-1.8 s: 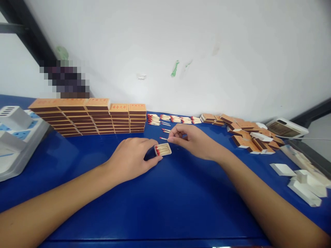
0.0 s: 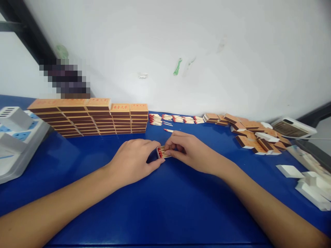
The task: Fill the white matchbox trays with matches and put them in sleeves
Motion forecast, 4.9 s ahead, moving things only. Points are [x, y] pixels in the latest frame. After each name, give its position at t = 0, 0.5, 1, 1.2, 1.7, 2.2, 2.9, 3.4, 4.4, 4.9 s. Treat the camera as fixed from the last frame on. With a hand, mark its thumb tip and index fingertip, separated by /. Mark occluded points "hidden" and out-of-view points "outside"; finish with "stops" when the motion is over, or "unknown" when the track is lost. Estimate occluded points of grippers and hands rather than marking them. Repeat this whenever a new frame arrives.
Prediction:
small bunch of red-tipped matches: [169, 130] [170, 133] [173, 136] [173, 137] [173, 138] [174, 139] [167, 146] [174, 140] [165, 150] hidden
right hand: [166, 150]/[167, 153] [174, 132]/[175, 135] [177, 135]/[178, 139] [177, 136]/[178, 140] [179, 137]/[180, 141] [179, 140]/[181, 143] [170, 149]/[169, 151] [178, 138]/[178, 142] [170, 149]/[169, 151] [176, 139]/[177, 143]

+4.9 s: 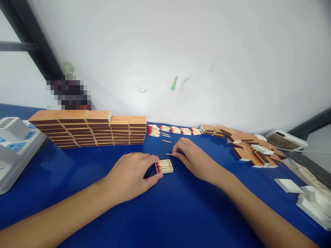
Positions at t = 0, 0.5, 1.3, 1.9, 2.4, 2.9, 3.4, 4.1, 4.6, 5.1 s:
few loose matches: [165, 134] [165, 134] [165, 134] [163, 162] [163, 164] hidden hidden hidden hidden hidden
pinch of red-tipped matches: hidden hidden hidden hidden hidden hidden hidden [155, 135] [154, 134] [172, 146]
right hand: [175, 151]/[175, 156] [170, 148]/[170, 149] [165, 140]/[166, 140] [167, 160]/[167, 164] [166, 162]/[166, 165] [161, 163]/[162, 167] [164, 163]/[162, 169] [157, 138]/[159, 139] [156, 136]/[157, 138] [176, 146]/[176, 150]

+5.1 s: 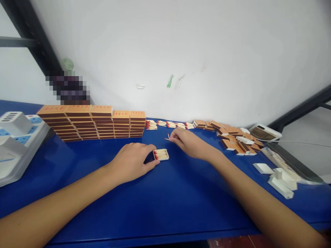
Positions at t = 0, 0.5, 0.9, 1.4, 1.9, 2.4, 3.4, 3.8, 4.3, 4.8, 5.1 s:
white matchbox tray with matches: [161, 155] [162, 155] [162, 154] [162, 155] [157, 142] [161, 151] [160, 152] [160, 153] stops
pinch of red-tipped matches: [169, 138] [163, 151] [164, 151] hidden hidden hidden hidden hidden hidden hidden hidden
red-tipped match: hidden hidden hidden hidden hidden hidden hidden hidden [153, 129] [162, 150] [162, 153]
left hand: [157, 160]/[155, 153] [158, 160]/[157, 153] [159, 160]/[159, 153] [159, 160]/[160, 154] [155, 147]/[151, 141] [158, 156]/[155, 151] [157, 157]/[155, 152] [156, 157]/[155, 153] [157, 161]/[156, 154] [157, 161]/[156, 154] [157, 160]/[154, 157]
right hand: [172, 138]/[172, 142] [167, 151]/[166, 154] [166, 148]/[167, 150] [164, 150]/[166, 153] [164, 149]/[166, 150] [167, 149]/[167, 152] [169, 146]/[171, 149] [167, 148]/[167, 151] [156, 130]/[155, 131] [163, 147]/[165, 148] [168, 155]/[166, 158]

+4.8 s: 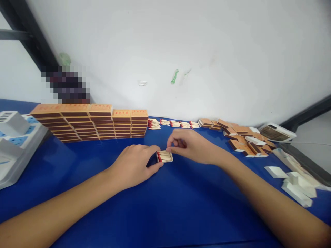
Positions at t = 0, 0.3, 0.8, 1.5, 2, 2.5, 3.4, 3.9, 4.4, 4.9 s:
white matchbox tray with matches: [164, 157] [165, 156] [165, 157] [164, 157] [166, 158] [166, 158] [167, 159] [165, 157] [164, 154] [163, 147]
orange matchbox sleeve: [223, 125] [223, 125] [223, 125] [223, 125] [223, 125] [223, 125] [223, 125] [225, 124] [223, 124] [182, 144]
left hand: [160, 163]/[159, 155] [160, 162]/[157, 158] [161, 163]/[158, 157] [161, 163]/[158, 157] [161, 164]/[160, 156] [161, 164]/[159, 156] [162, 163]/[159, 157] [162, 163]/[158, 156] [160, 160]/[157, 151] [160, 154]/[158, 145]
right hand: [167, 148]/[168, 149] [172, 156]/[170, 160] [171, 155]/[171, 158] [168, 156]/[170, 159] [172, 132]/[174, 134] [165, 145]/[168, 148] [165, 158]/[168, 160] [223, 121]/[225, 122] [221, 124]/[222, 121] [189, 149]/[182, 140]

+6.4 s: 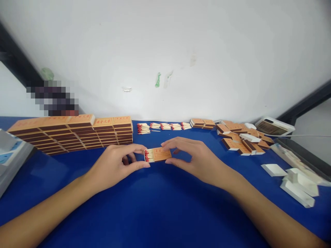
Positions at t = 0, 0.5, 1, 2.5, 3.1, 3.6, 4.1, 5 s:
orange matchbox sleeve: [162, 154] [146, 168] [152, 162] [102, 118] stops
empty white matchbox tray: [250, 138] [250, 138] [250, 138] [250, 138] [250, 138] [250, 138] [249, 136] [165, 156]
left hand: [150, 163]/[148, 152] [152, 182]/[147, 159] [147, 171]/[146, 158] [101, 129]/[97, 112] [98, 126]/[93, 111] [131, 129]/[129, 129] [154, 160]/[148, 156] [154, 164]/[153, 150]
right hand: [167, 162]/[161, 152] [157, 180]/[140, 157] [164, 168]/[150, 151] [164, 158]/[160, 152] [164, 158]/[162, 154] [210, 128]/[213, 131] [246, 135]/[255, 139] [168, 162]/[165, 147]

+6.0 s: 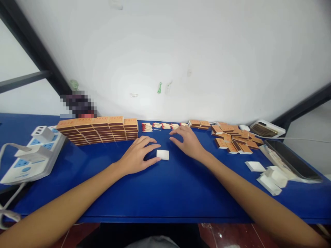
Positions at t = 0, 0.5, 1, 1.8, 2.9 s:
bundle of red-tipped matches: [167, 125] [167, 127] [166, 133] [166, 135] [167, 144]
left hand: [160, 159]/[162, 148] [161, 162]/[164, 152] [160, 165]/[159, 159] [159, 164]/[162, 157] [156, 163]/[161, 153]
right hand: [171, 138]/[170, 136] [164, 129]/[165, 127] [163, 134]/[165, 131] [163, 128]/[164, 130] [169, 145]/[170, 139]

